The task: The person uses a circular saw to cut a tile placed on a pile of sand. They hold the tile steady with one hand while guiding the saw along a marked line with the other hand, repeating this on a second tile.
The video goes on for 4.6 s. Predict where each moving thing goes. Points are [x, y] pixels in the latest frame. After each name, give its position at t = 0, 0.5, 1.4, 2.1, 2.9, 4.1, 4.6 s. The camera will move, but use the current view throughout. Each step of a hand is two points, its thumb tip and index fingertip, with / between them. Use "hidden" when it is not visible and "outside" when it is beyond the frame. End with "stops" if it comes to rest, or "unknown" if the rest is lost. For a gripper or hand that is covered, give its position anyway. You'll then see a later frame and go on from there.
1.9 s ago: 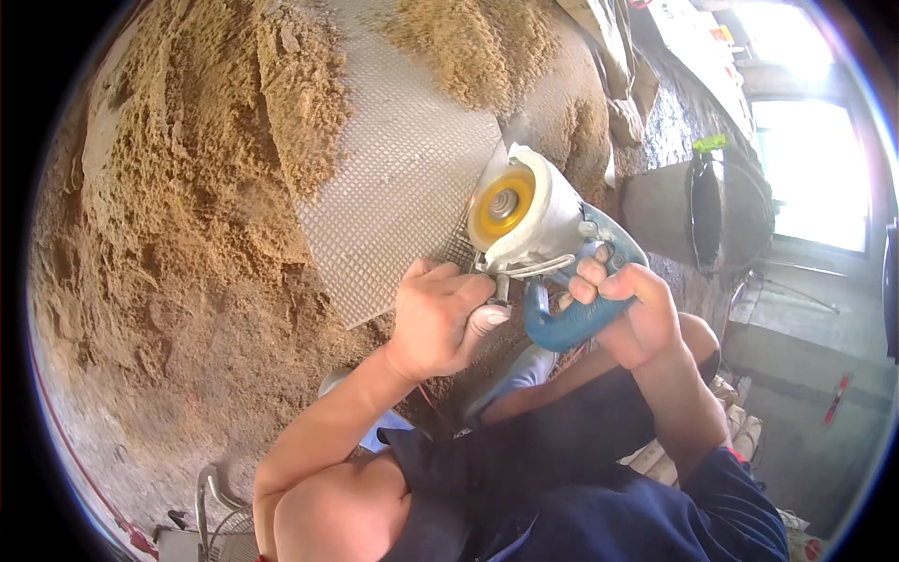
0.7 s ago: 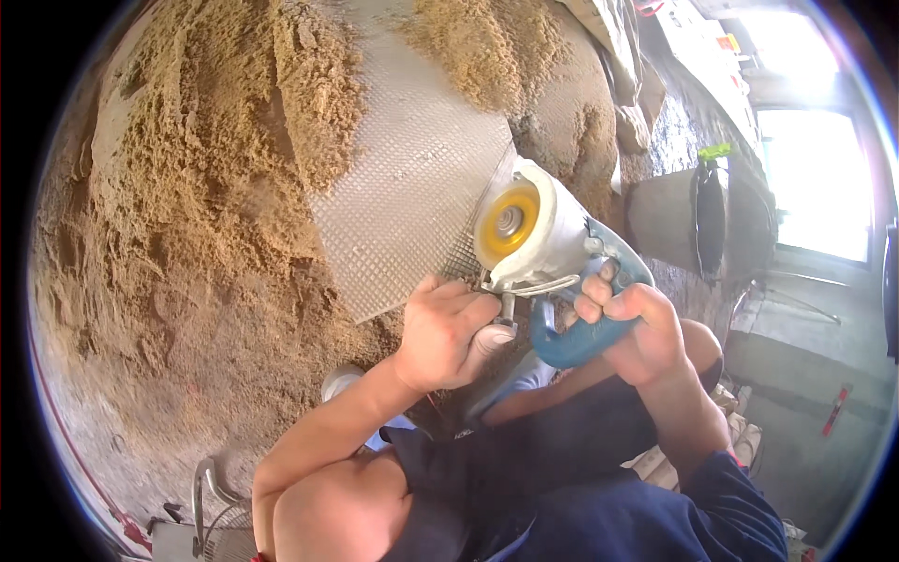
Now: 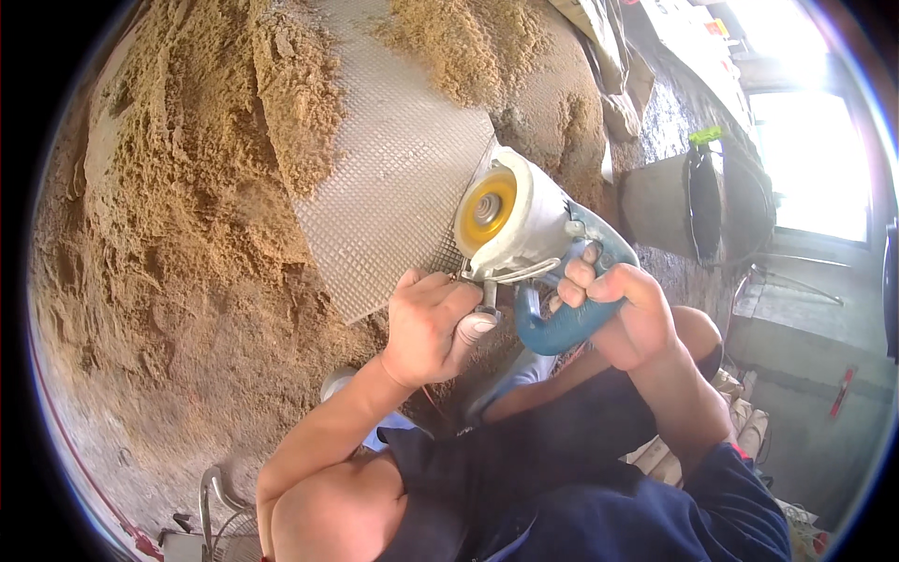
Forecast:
white and teal circular saw with yellow blade: [542, 236] [555, 247] [556, 246] [559, 246] [563, 257] [535, 269] [538, 276]
left hand: [498, 323]/[474, 309] [513, 331]/[494, 318] [515, 336]/[496, 323] [519, 335]/[499, 323] [526, 351]/[508, 335] [504, 367]/[482, 350] [508, 378]/[483, 363]
right hand: [602, 291]/[593, 261] [615, 301]/[609, 274] [615, 306]/[607, 273] [619, 306]/[610, 275] [624, 321]/[610, 284] [603, 330]/[588, 290] [608, 339]/[592, 299]

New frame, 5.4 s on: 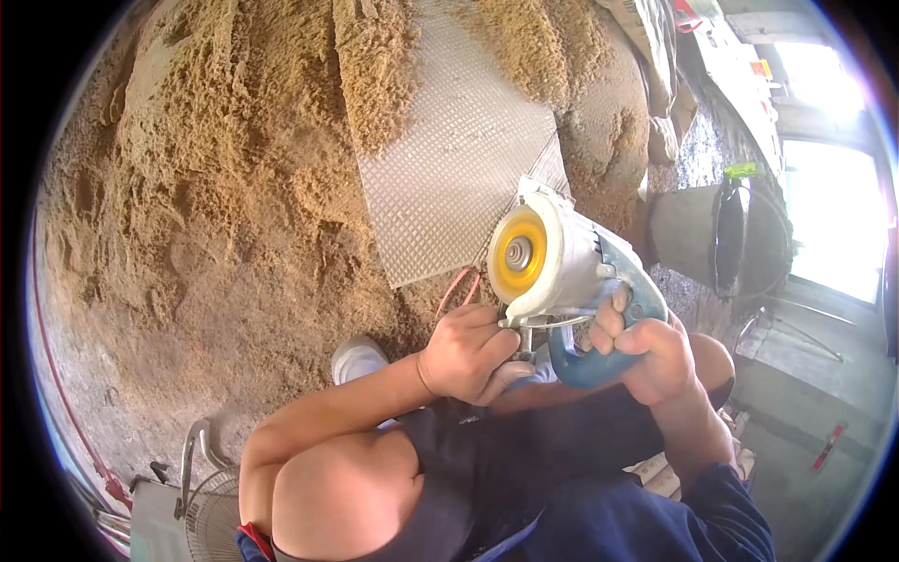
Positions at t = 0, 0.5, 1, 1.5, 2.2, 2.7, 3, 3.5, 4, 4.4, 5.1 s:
left hand: [529, 372]/[505, 351] [538, 364]/[516, 345] [533, 367]/[511, 349] [526, 376]/[504, 358] [527, 375]/[502, 359] [525, 378]/[502, 359] [538, 368]/[513, 352] [533, 371]/[509, 354] [529, 366]/[510, 352] [537, 358]/[516, 343] [536, 343]/[521, 329]
right hand: [631, 342]/[621, 301] [638, 339]/[629, 299] [633, 342]/[625, 301] [626, 347]/[616, 308] [624, 346]/[614, 306] [625, 347]/[614, 307] [636, 342]/[627, 301] [629, 341]/[620, 302] [630, 337]/[619, 298] [639, 332]/[628, 293] [641, 319]/[630, 282]

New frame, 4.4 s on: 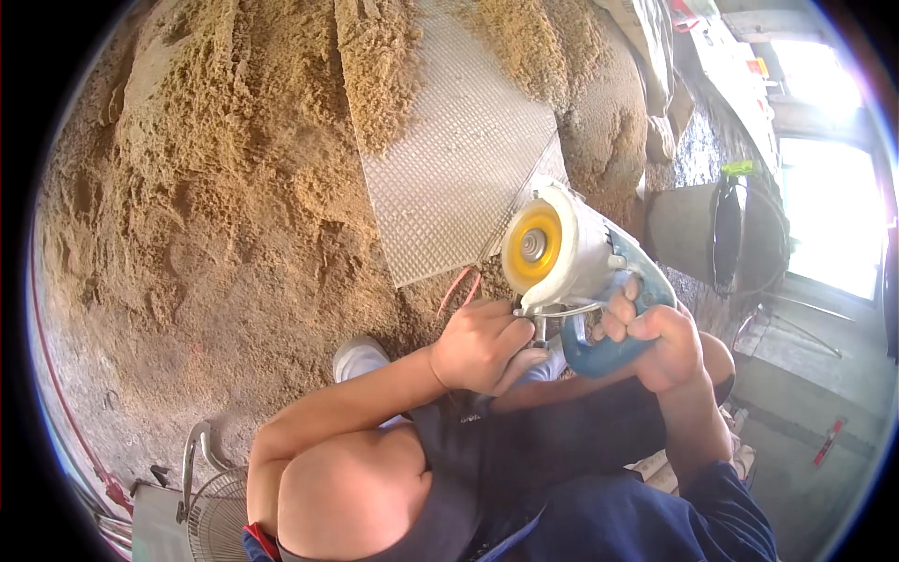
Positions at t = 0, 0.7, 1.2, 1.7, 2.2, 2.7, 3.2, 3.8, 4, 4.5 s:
white and teal circular saw with yellow blade: [586, 266] [584, 256] [594, 247] [598, 240] [595, 240] [594, 238] [601, 232] [592, 253] [591, 258] [587, 266]
left hand: [540, 355]/[519, 340] [539, 340]/[524, 326] [547, 330]/[530, 318] [553, 319]/[534, 306] [549, 315]/[530, 303] [547, 311]/[527, 303] [549, 305]/[537, 296] [545, 335]/[529, 323] [540, 341]/[527, 329] [541, 350]/[522, 339]
right hand: [641, 328]/[630, 289] [643, 314]/[631, 278] [647, 308]/[637, 272] [648, 301]/[641, 268] [645, 298]/[639, 266] [643, 298]/[638, 266] [649, 290]/[644, 260] [644, 316]/[635, 278] [643, 322]/[635, 285] [641, 331]/[633, 293]

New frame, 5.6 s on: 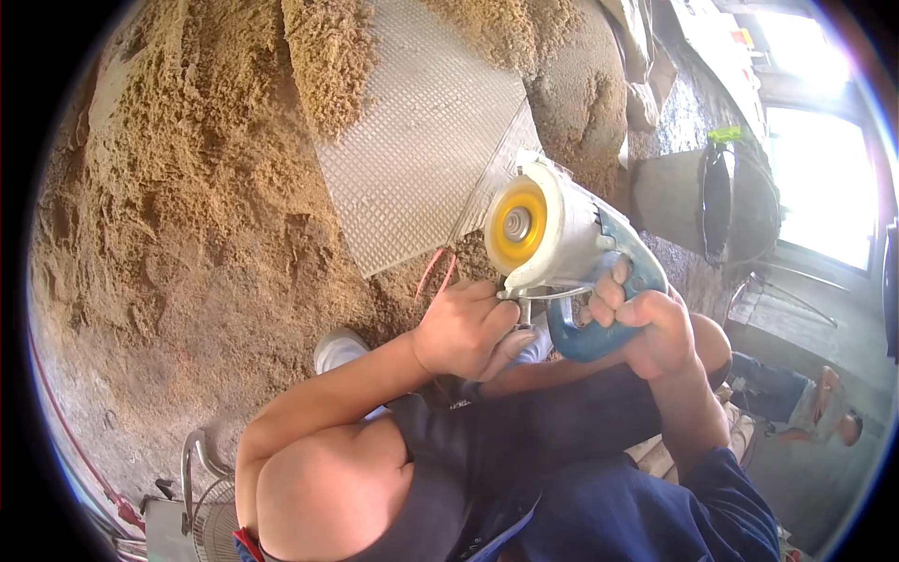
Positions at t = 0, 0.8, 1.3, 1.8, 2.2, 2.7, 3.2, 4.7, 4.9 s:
white and teal circular saw with yellow blade: [572, 244] [575, 243] [562, 245] [553, 245] [571, 238] [568, 241] [559, 240] [591, 226] [584, 229]
left hand: [522, 334]/[507, 322] [530, 332]/[507, 322] [522, 338]/[500, 327] [517, 339]/[493, 331] [529, 330]/[505, 320] [528, 333]/[503, 322] [524, 333]/[498, 322] [544, 310]/[521, 298] [541, 316]/[517, 306]
right hand: [631, 312]/[619, 271] [631, 309]/[619, 271] [627, 311]/[615, 269] [623, 310]/[607, 268] [633, 305]/[620, 264] [632, 308]/[616, 266] [628, 302]/[612, 261] [648, 290]/[636, 252] [644, 291]/[632, 252]

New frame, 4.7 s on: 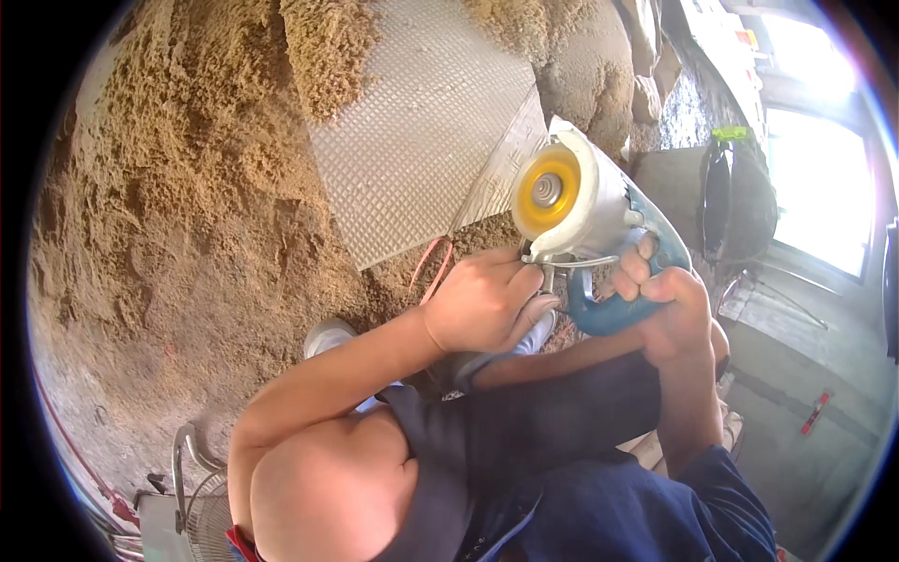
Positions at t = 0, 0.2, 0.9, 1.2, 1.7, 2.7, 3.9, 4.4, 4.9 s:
white and teal circular saw with yellow blade: [600, 219] [592, 222] [592, 228] [596, 232] [597, 234] [577, 209] [582, 201] [595, 208] [593, 213]
left hand: [547, 304]/[524, 291] [544, 310]/[520, 299] [542, 317]/[521, 305] [547, 318]/[524, 307] [546, 320]/[524, 309] [527, 293]/[508, 283] [529, 280]/[509, 274] [541, 283]/[520, 275] [538, 288]/[519, 279]
right hand: [655, 289]/[645, 249] [651, 289]/[641, 249] [650, 297]/[639, 256] [652, 301]/[642, 259] [652, 302]/[643, 261] [641, 272]/[631, 235] [641, 263]/[634, 229] [648, 268]/[643, 237] [644, 274]/[639, 242]

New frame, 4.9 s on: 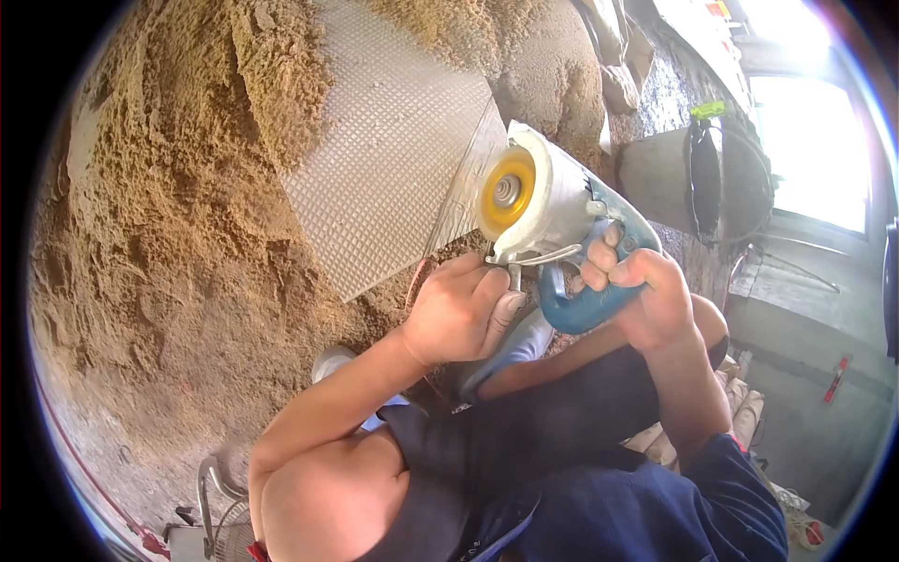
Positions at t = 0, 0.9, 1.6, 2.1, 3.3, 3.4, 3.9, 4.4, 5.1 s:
white and teal circular saw with yellow blade: [562, 218] [545, 221] [546, 229] [557, 230] [569, 221] [567, 219] [566, 218] [567, 212] [562, 198]
left hand: [518, 299]/[499, 293] [504, 307]/[485, 299] [504, 316]/[488, 304] [517, 314]/[498, 308] [523, 304]/[511, 293] [526, 304]/[504, 297] [528, 301]/[505, 295] [528, 292]/[504, 288] [520, 272]/[499, 273]
right hand: [621, 273]/[611, 241] [609, 274]/[599, 241] [610, 282]/[598, 248] [622, 284]/[610, 251] [632, 274]/[619, 242] [630, 273]/[617, 240] [629, 268]/[618, 237] [630, 260]/[618, 231] [624, 245]/[613, 215]

